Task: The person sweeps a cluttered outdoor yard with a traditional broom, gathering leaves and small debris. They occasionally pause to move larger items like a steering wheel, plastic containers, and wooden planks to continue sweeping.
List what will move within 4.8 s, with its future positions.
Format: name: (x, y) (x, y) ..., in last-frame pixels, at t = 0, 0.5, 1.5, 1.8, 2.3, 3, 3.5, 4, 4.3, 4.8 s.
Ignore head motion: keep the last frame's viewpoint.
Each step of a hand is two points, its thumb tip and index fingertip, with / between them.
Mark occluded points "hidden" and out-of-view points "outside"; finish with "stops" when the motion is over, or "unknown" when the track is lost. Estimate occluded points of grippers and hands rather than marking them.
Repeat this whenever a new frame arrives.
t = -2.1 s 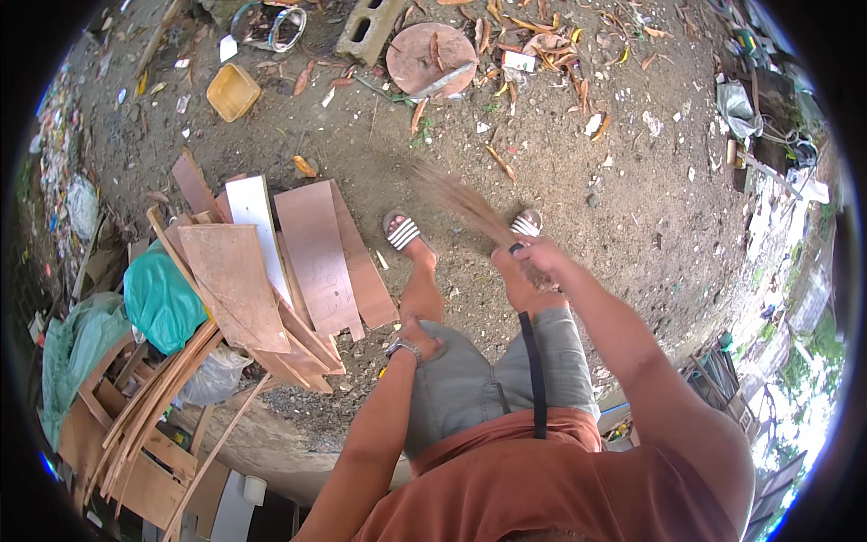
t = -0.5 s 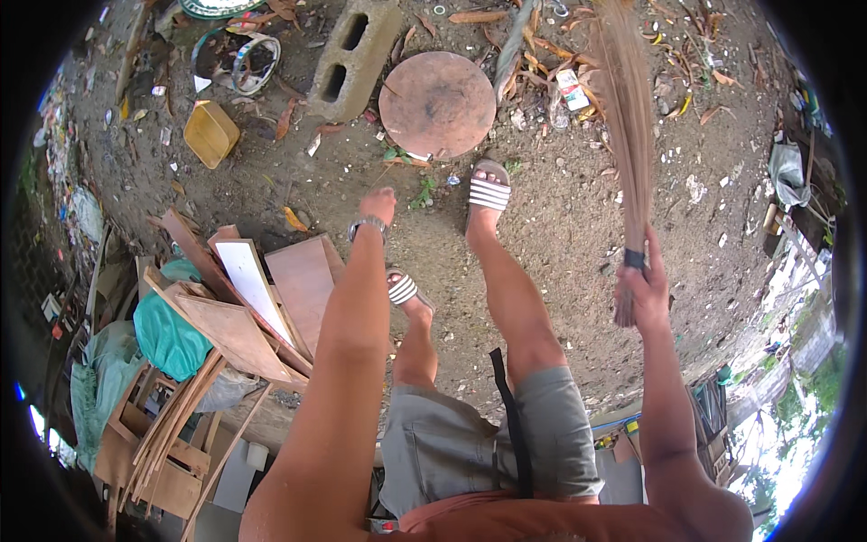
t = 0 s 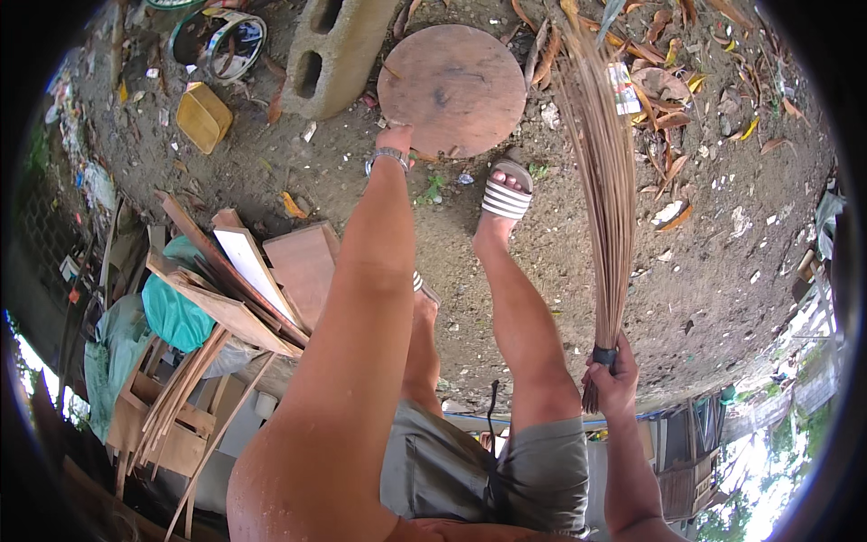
stick broom: (608, 210) (570, 229) (290, 286) (297, 219) (405, 257) (616, 177) (730, 149) (616, 322) (583, 297) (581, 293)
round wooden disc: (451, 91) (398, 175) (322, 303) stops
left hand: (414, 127)/(407, 128) (404, 213)/(388, 211) (364, 380)/(356, 358) (401, 413)/(376, 374) (392, 401)/(371, 366) (362, 373)/(344, 353) (385, 232)/(353, 209) (358, 39)/(325, 63) (345, 24)/(345, 55) (301, 79)/(299, 104)
right hand: (595, 365)/(609, 328) (616, 388)/(629, 341) (333, 352)/(336, 314) (320, 281)/(345, 250) (431, 322)/(452, 286) (622, 287)/(641, 238) (734, 294)/(747, 240) (572, 428)/(603, 397) (523, 441)/(558, 408) (515, 441)/(555, 405)

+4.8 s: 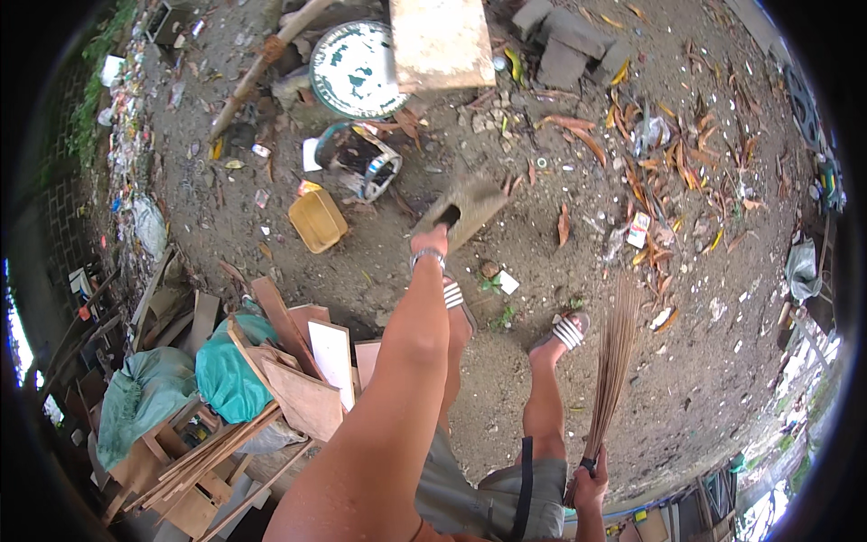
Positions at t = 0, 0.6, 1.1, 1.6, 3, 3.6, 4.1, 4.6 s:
stick broom: (612, 373) (582, 341) (662, 257) (596, 253) (587, 290) (724, 238) (682, 233) (706, 321)
concrete hollow block: (461, 213) (340, 286) (339, 294) (339, 294) (339, 294) (339, 294) (339, 294) hidden
left hand: (443, 226)/(430, 242) (348, 303)/(330, 295) (357, 338)/(341, 330) (389, 372)/(365, 347) (358, 382)/(347, 379) (472, 360)/(459, 360) (503, 376)/(473, 326) (573, 328)/(561, 280)
right hand: (581, 472)/(602, 447) (579, 448)/(598, 416) (678, 336)/(684, 305) (596, 329)/(608, 303) (604, 377)/(612, 348) (719, 303)/(720, 277) (691, 285)/(686, 258) (668, 391)/(676, 375)

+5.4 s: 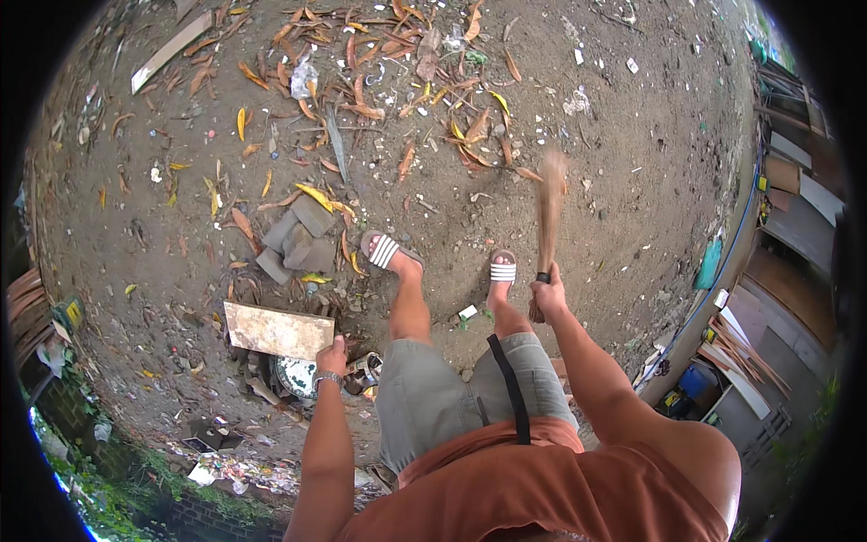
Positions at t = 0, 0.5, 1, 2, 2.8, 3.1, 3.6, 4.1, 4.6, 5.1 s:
stick broom: (549, 224) (413, 166) (423, 171) (548, 183) (486, 66) (473, 35) (472, 2) outside outside outside
left hand: (342, 337)/(346, 356) (349, 340)/(345, 333) (330, 352)/(328, 342) (316, 338)/(314, 330) (419, 233)/(376, 205) (445, 218)/(370, 195) (390, 165)/(328, 143) (386, 130)/(327, 124) (394, 96)/(339, 111) outside
right hand: (527, 283)/(538, 261) (486, 266)/(485, 227) (482, 247)/(479, 210) (531, 216)/(538, 206) (547, 154)/(543, 122) (481, 91)/(481, 75) (462, 36)/(470, 24) outside outside outside

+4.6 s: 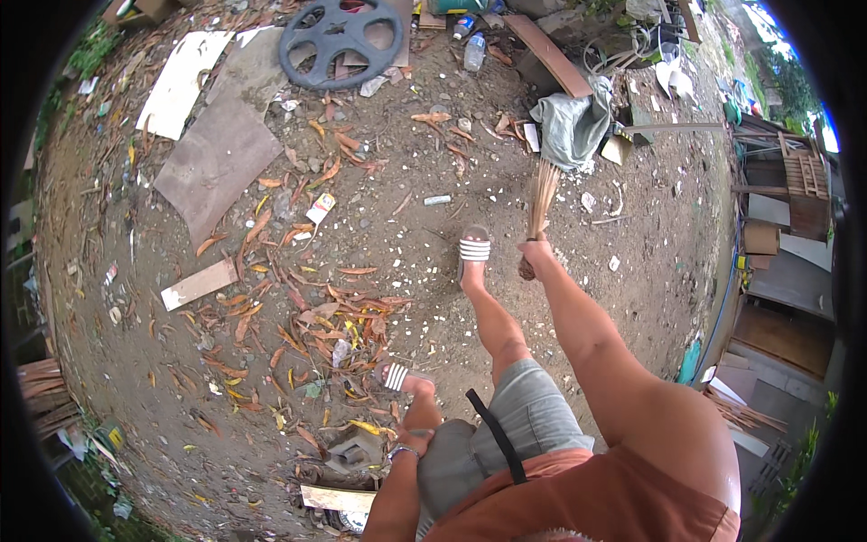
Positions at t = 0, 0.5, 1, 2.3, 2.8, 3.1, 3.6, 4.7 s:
stick broom: (542, 206) (561, 150) (535, 161) (326, 187) (295, 233) (479, 185) (457, 213) (257, 177)
left hand: (433, 432)/(394, 425) (480, 361)/(438, 358) (457, 345)/(388, 351) (421, 335)/(371, 338) (418, 337)/(372, 340) (420, 345)/(372, 346) (435, 343)/(389, 338) (374, 276)/(355, 296)
right hand: (511, 254)/(525, 234) (560, 206)/(558, 184) (565, 218)/(559, 195) (425, 206)/(398, 177) (372, 267)/(352, 238) (483, 238)/(498, 213) (476, 264)/(481, 231) (347, 171)/(333, 150)

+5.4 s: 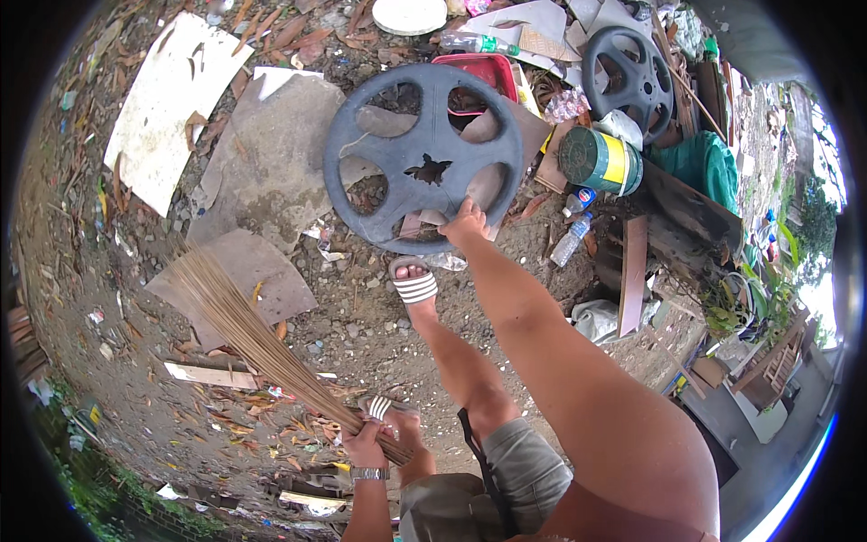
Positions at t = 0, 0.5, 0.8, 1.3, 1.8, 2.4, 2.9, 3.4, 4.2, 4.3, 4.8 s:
stick broom: (271, 350) (290, 335) (279, 330) (302, 328) (310, 311) (309, 313) (288, 322) (274, 330) (280, 327) (281, 327) (284, 337)
dark gray plastic wheel cover: (424, 160) (453, 185) (605, 151) (681, 70) stops
red plastic container: (477, 77) (477, 77) (477, 77) (477, 77) (473, 79) (474, 74) (445, 35) (561, 94) (571, 48) (571, 47) (575, 27)
small brown plywood sheet: (522, 142) (522, 142) (522, 142) (522, 142) (522, 142) (522, 142) (522, 142) (522, 142) (522, 142) (522, 142) (468, 167)
left hand: (373, 418)/(364, 417) (377, 417)/(367, 412) (378, 423)/(368, 420) (404, 416)/(392, 413) (399, 404)/(388, 401) (397, 403)/(387, 399) (380, 408)/(369, 409) (355, 421)/(347, 421) (355, 406)/(348, 405) (355, 406)/(349, 405) (371, 415)/(367, 415)
right hand: (445, 225)/(470, 204) (491, 222)/(513, 218) (670, 174)/(674, 185) (544, 190)/(543, 184) (464, 110)/(466, 110) (453, 96)/(457, 95) (508, 53)/(519, 61) (620, 81)/(626, 85) (495, 234)/(507, 238) (493, 232)/(502, 238) (478, 217)/(483, 227)

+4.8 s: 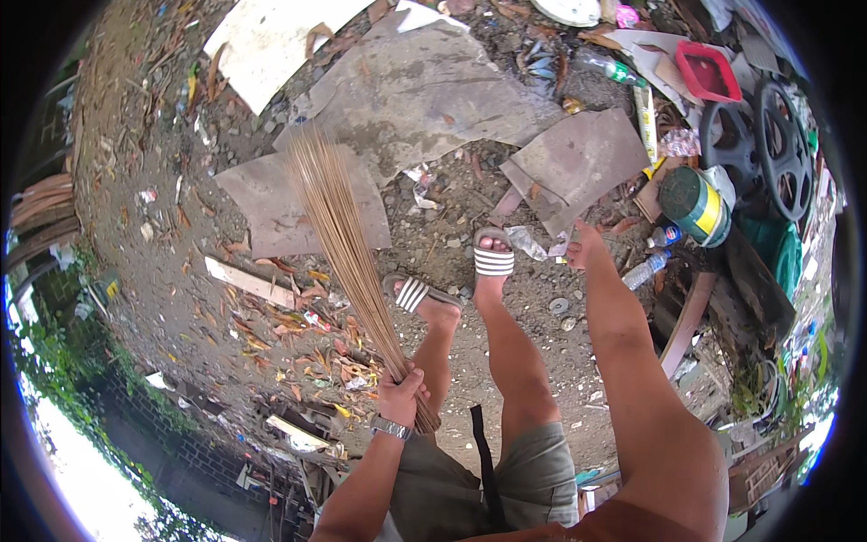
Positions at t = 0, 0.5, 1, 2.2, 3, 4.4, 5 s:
stick broom: (355, 264) (312, 344) (304, 353) (320, 276) (569, 168) (363, 208) (370, 199)
small brown plywood sheet: (576, 165) (571, 155) (277, 200) (800, 261) hidden hidden hidden
wide brown plywood sheet: (291, 201) (291, 201) (291, 201) (756, 224) hidden hidden hidden
large torn gray sheet: (413, 95) (413, 95) (413, 95) (413, 95) (413, 95) (382, 96) (373, 110)
left hand: (416, 370)/(411, 368) (395, 379)/(395, 381) (382, 396)/(379, 394) (404, 360)/(399, 360) (621, 304)/(608, 302) (453, 286)/(447, 287) (462, 282)/(456, 286)
right hand: (573, 216)/(572, 227) (550, 221)/(554, 216) (340, 180)/(338, 167) (804, 343)/(808, 337) unknown

